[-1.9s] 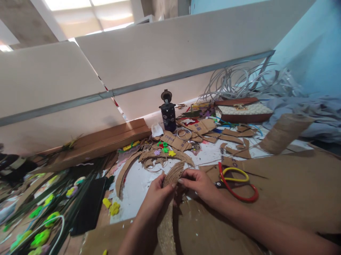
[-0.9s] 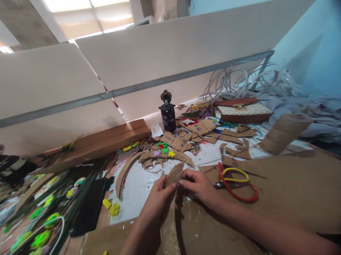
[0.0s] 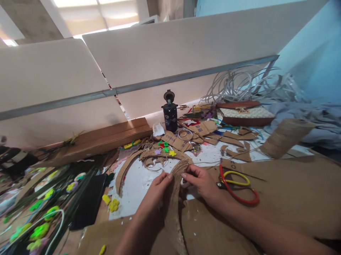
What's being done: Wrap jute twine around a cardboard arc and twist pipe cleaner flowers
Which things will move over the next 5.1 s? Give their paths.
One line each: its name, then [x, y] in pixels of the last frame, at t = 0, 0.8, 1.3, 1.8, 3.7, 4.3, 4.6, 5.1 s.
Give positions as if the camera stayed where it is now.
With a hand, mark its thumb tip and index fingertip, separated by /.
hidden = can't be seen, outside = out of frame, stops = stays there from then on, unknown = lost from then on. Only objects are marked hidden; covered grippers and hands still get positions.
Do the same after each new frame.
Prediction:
twine-covered cardboard crescent: [173, 200] [169, 203] [170, 209] [172, 201] [181, 207] [182, 207] [181, 205] [181, 202]
scissors with red and yellow handles: [232, 186] [232, 186] [231, 191] [232, 189] [225, 189] [222, 186] [221, 183] [219, 182]
left hand: [177, 175]/[177, 178] [177, 177]/[175, 182] [183, 182]/[176, 183] [184, 177]/[179, 175] [191, 177]/[188, 179] [193, 177]/[190, 179] [193, 176]/[191, 178] [193, 175]/[191, 174]
right hand: [181, 174]/[184, 179] [215, 169]/[207, 165] [221, 172]/[213, 169] [243, 190]/[222, 180] [218, 193]/[206, 181] [220, 190]/[206, 179] [220, 187]/[206, 176] [219, 186]/[205, 174]

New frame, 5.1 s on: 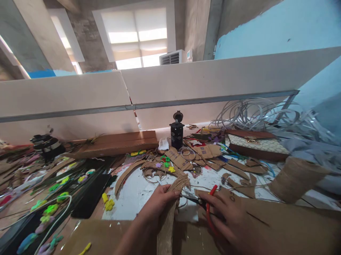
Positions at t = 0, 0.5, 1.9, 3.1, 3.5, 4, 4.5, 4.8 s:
twine-covered cardboard crescent: [167, 216] [170, 220] [162, 208] [166, 191] [168, 174] [168, 185] [169, 178] [170, 178]
scissors with red and yellow handles: [207, 206] [206, 208] [206, 195] [209, 197] stops
left hand: [183, 192]/[183, 192] [187, 200]/[187, 198] [175, 190]/[173, 189] [171, 180]/[172, 182] [165, 183]/[164, 182] [163, 187]/[165, 184] [163, 184]/[160, 187] [164, 183]/[159, 186]
right hand: [211, 213]/[198, 197] [210, 216]/[197, 199] [211, 198]/[203, 194] [180, 173]/[182, 175] [188, 171]/[192, 166] [176, 182]/[173, 178] [182, 178]/[184, 179] [181, 176]/[186, 179]

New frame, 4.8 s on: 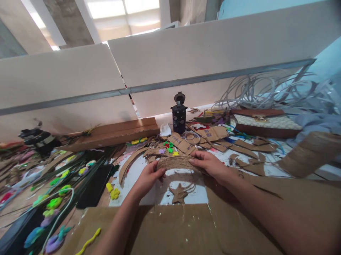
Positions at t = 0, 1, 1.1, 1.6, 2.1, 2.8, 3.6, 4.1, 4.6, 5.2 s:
twine-covered cardboard crescent: [175, 163] [177, 171] [178, 171] [180, 176] [175, 159] [172, 160] [180, 175] [181, 190] [164, 155] [175, 159]
left hand: [169, 169]/[164, 172] [171, 166]/[167, 172] [173, 167]/[170, 173] [177, 171]/[174, 176] [163, 161]/[159, 163] [161, 161]/[160, 163] [177, 170]/[173, 173] [181, 171]/[177, 173] [151, 156]/[147, 155] [172, 174]/[178, 173]
right hand: [187, 161]/[192, 163] [184, 167]/[182, 167] [184, 168]/[183, 169] [184, 170]/[184, 172] [192, 153]/[192, 156] [193, 151]/[194, 155] [187, 159]/[186, 162] [181, 173]/[182, 176] [204, 144]/[201, 143] [184, 175]/[181, 177]

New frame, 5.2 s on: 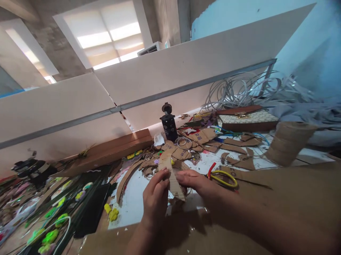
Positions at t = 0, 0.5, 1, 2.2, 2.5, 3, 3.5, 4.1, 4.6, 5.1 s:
twine-covered cardboard crescent: [167, 169] [160, 166] [151, 166] [145, 163] [146, 165] stops
scissors with red and yellow handles: [217, 178] [217, 178] [211, 180] [192, 181] [186, 181] [184, 182] stops
left hand: [167, 184]/[171, 182] [170, 180]/[170, 174] [165, 175]/[163, 172] [161, 173]/[157, 167] [162, 174]/[158, 168] [164, 174]/[161, 169] [164, 174]/[161, 169] [165, 174]/[162, 170] [165, 175]/[161, 169] [167, 176]/[164, 170]
right hand: [175, 183]/[174, 186] [181, 182]/[181, 185] [214, 175]/[210, 176] unknown

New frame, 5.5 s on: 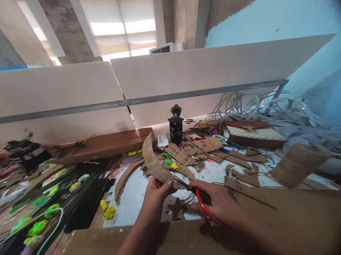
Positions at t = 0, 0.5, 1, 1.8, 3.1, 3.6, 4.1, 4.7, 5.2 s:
twine-covered cardboard crescent: [153, 166] [153, 165] [153, 165] [154, 165] [162, 169] [164, 172] [170, 182] [179, 201] [187, 227]
scissors with red and yellow handles: [198, 193] [197, 193] [198, 193] [199, 194] [198, 195] [191, 184] [216, 147] [201, 171] [195, 177]
left hand: [174, 179]/[169, 172] [172, 179]/[168, 172] [173, 180]/[169, 172] [174, 180]/[169, 173] [179, 185]/[174, 177] [176, 181]/[174, 175] [159, 165]/[157, 166] [181, 176]/[179, 178] [179, 179]/[175, 183]
right hand: [191, 206]/[187, 188] [193, 210]/[188, 189] [191, 205]/[188, 190] [194, 198]/[188, 190] [191, 200]/[189, 193] [189, 191]/[181, 178] [200, 146]/[204, 139] [188, 168]/[190, 159] [184, 184]/[184, 167]

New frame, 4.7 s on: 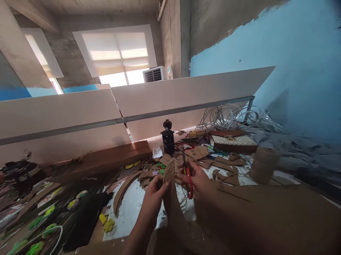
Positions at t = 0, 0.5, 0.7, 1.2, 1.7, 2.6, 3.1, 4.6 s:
twine-covered cardboard crescent: [172, 202] [179, 223] [180, 222] [180, 220] [183, 221] [172, 205] [169, 198] [165, 211]
scissors with red and yellow handles: [188, 176] [184, 181] [185, 186] [184, 193] [184, 192] [192, 181] [193, 184] [195, 183]
left hand: [172, 180]/[171, 183] [171, 183]/[169, 188] [168, 183]/[166, 188] [168, 187]/[166, 186] [169, 190]/[169, 186] [158, 185]/[156, 184] [152, 182]/[150, 183] [161, 183]/[164, 181]
right hand: [178, 174]/[180, 167] [175, 188]/[176, 174] [179, 196]/[177, 179] [185, 199]/[177, 188] [186, 200]/[178, 189] [195, 184]/[188, 174] [199, 185]/[191, 179] [166, 187]/[166, 186]

